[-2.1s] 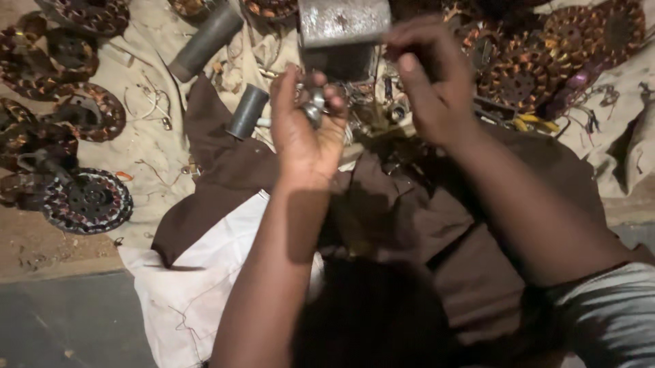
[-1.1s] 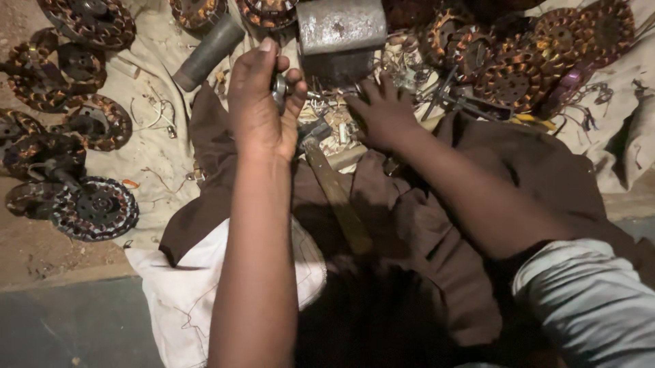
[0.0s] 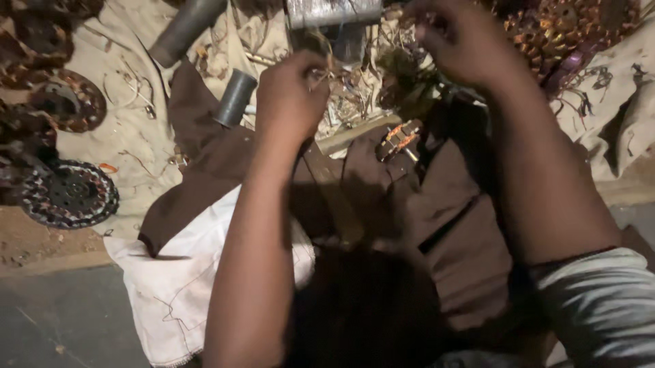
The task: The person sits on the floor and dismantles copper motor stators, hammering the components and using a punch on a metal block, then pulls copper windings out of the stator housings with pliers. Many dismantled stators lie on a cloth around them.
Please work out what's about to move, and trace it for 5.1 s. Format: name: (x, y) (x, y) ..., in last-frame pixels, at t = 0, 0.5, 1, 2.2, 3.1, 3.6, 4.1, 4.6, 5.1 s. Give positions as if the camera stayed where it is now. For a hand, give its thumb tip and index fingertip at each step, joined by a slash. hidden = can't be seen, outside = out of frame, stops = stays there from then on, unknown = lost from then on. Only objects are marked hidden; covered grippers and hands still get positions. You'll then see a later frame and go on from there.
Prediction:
bunch of steel ball bearings: (314, 77) (296, 75) (334, 79) (262, 48) (260, 49) (365, 96) (405, 124) (403, 116) (395, 121)
left hand: (330, 87)/(325, 63) (319, 77)/(311, 57) (357, 83)/(356, 52) (224, 8)/(251, 17) outside (324, 53)/(372, 40) (384, 89)/(421, 67) (382, 80)/(369, 41) (379, 104)/(377, 90)
right hand: (404, 40)/(402, 17) (375, 93)/(374, 81) (370, 76)/(367, 62) (366, 51)/(373, 13) (320, 109)/(325, 106) (404, 102)/(423, 58) (441, 77)/(425, 78) (453, 69)/(402, 47) (458, 59)/(372, 58)

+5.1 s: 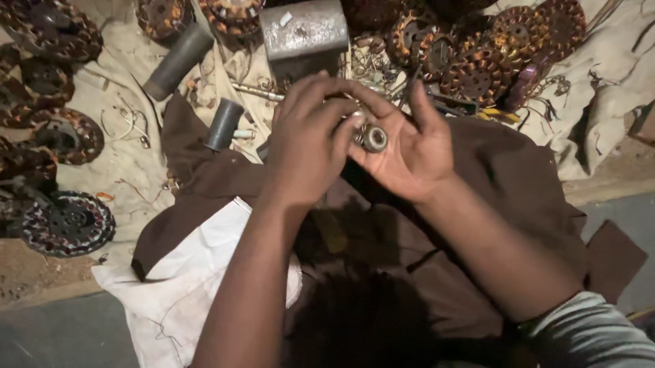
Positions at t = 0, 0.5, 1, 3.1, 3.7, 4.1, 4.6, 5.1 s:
bunch of steel ball bearings: (372, 136) (343, 108) (341, 101) hidden hidden hidden hidden hidden
stator with bright copper windings: hidden hidden hidden (371, 147) (391, 115) (377, 88) (393, 60) outside
short dark metal pipe: (224, 124) (224, 124) (224, 124) (224, 124) (221, 94) (219, 75) (320, 17) hidden
left hand: (355, 122)/(353, 109) (325, 93)/(322, 83) (343, 100)/(327, 72) unknown
right hand: (423, 77)/(346, 81) (361, 124)/(355, 92) (354, 135)/(356, 81) (386, 144)/(368, 131) (404, 120)/(409, 121) (392, 109)/(399, 77) (424, 68)/(408, 62) outside/(365, 6)

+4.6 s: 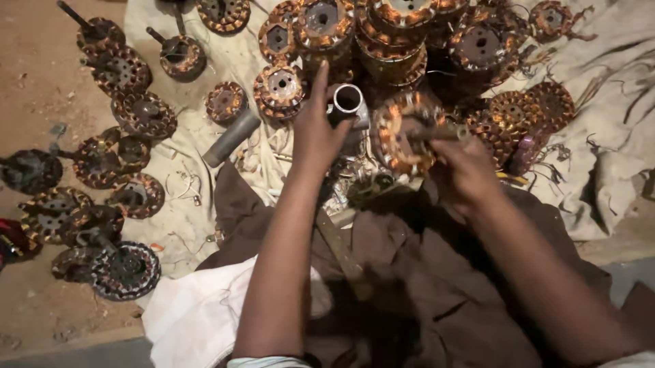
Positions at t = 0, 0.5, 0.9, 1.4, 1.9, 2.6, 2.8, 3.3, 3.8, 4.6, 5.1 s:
stator with bright copper windings: (406, 134) (362, 87) (354, 94) (351, 95) (341, 92) (354, 84) (357, 88) (359, 92) (356, 90) hidden hidden
wooden-handled hammer: (337, 245) (337, 245) (337, 245) (337, 251) (389, 236) outside (594, 77) (570, 85) (494, 100) (422, 197) (410, 189)
left hand: (351, 119)/(323, 62) (358, 115)/(311, 59) (367, 133)/(328, 59) (361, 119)/(332, 53) (357, 127)/(321, 58) (375, 111)/(340, 46) (376, 112)/(344, 48) (378, 120)/(345, 57) (379, 121)/(342, 55) unknown
right hand: (434, 140)/(420, 135) (384, 75)/(382, 95) (375, 85)/(381, 98) (322, 232)/(333, 216) (358, 216)/(353, 212) (592, 82)/outside (467, 61)/outside (526, 62)/outside (487, 96)/(524, 20) (404, 175)/(410, 155) (364, 342)/(359, 332)

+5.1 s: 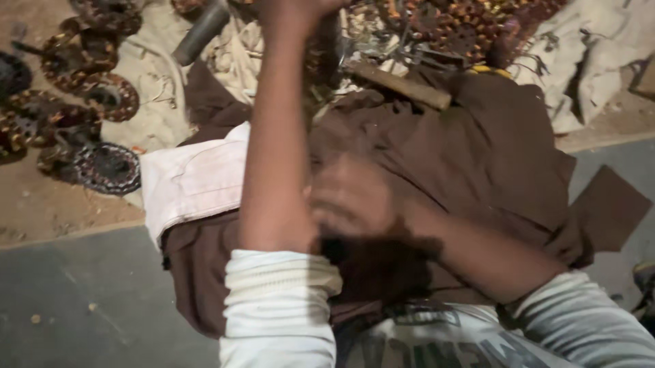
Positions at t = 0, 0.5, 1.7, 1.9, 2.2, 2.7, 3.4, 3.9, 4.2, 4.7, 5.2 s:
stator with bright copper windings: hidden outside (137, 103) (121, 100) (136, 101) (136, 102) (158, 98) (148, 107) (157, 116) (203, 87) (210, 63)
flat black metal tool: hidden hidden hidden (438, 60) (438, 60) (438, 60) (433, 62) (474, 0) stops
right hand: (329, 206)/(325, 198) (364, 105)/(380, 56) unknown

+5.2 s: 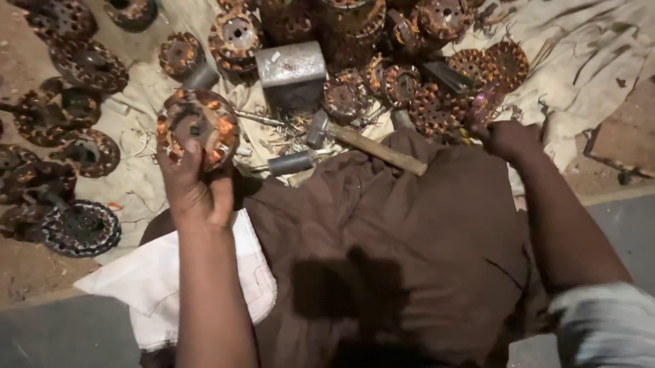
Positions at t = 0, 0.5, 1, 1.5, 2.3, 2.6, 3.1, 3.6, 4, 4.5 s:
stator with bright copper windings: (198, 129) (220, 130) (281, 144) (266, 136) (272, 134) (277, 136) (278, 136) (276, 137) (277, 142) (279, 157)
yellow-handled pliers: (466, 133) (403, 140) (328, 184) (327, 176) (321, 171) (320, 172) (329, 177) (337, 179) (329, 179) (332, 199)
left hand: (195, 146)/(175, 114) (219, 138)/(187, 115) (284, 139)/(260, 112) (278, 143)/(249, 115) (288, 139)/(254, 111) (295, 142)/(260, 114) (290, 142)/(263, 113) (264, 126)/(256, 104) (285, 136)/(265, 110) (282, 142)/(275, 118)
right hand: (467, 127)/(486, 142) (427, 157)/(402, 120) (352, 198)/(335, 177) (354, 193)/(342, 169) (342, 186)/(340, 165) (331, 190)/(333, 174) (332, 184)/(347, 185) (350, 179)/(345, 190) (347, 187)/(345, 166) (351, 206)/(345, 200)

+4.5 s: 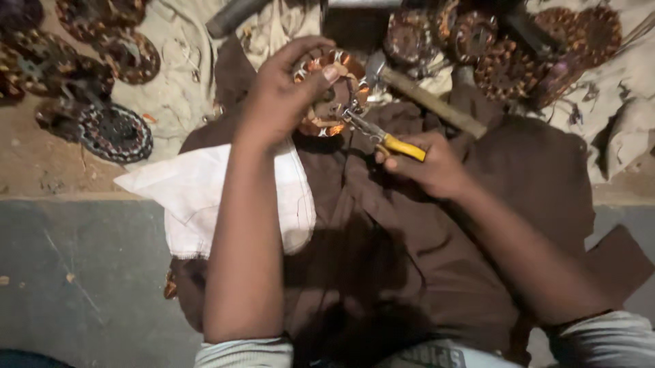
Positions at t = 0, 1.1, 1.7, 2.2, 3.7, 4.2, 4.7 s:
stator with bright copper windings: (329, 92) (325, 59) (342, 71) (331, 65) (328, 89) (343, 99) (332, 89)
yellow-handled pliers: (387, 140) (371, 126) (395, 142) (373, 138) (373, 141) (398, 106) (405, 104)
left hand: (337, 74)/(332, 47) (320, 48)/(308, 33) (304, 43)/(343, 38) (305, 48)/(324, 34) (284, 77)/(307, 31) (276, 74)/(337, 38) (240, 67)/(323, 19)
right hand: (388, 164)/(382, 157) (389, 147)/(370, 150) (432, 144)/(421, 174) (407, 155)/(373, 167) (363, 169)/(395, 145) (420, 110)/(399, 108) (404, 131)/(396, 112)

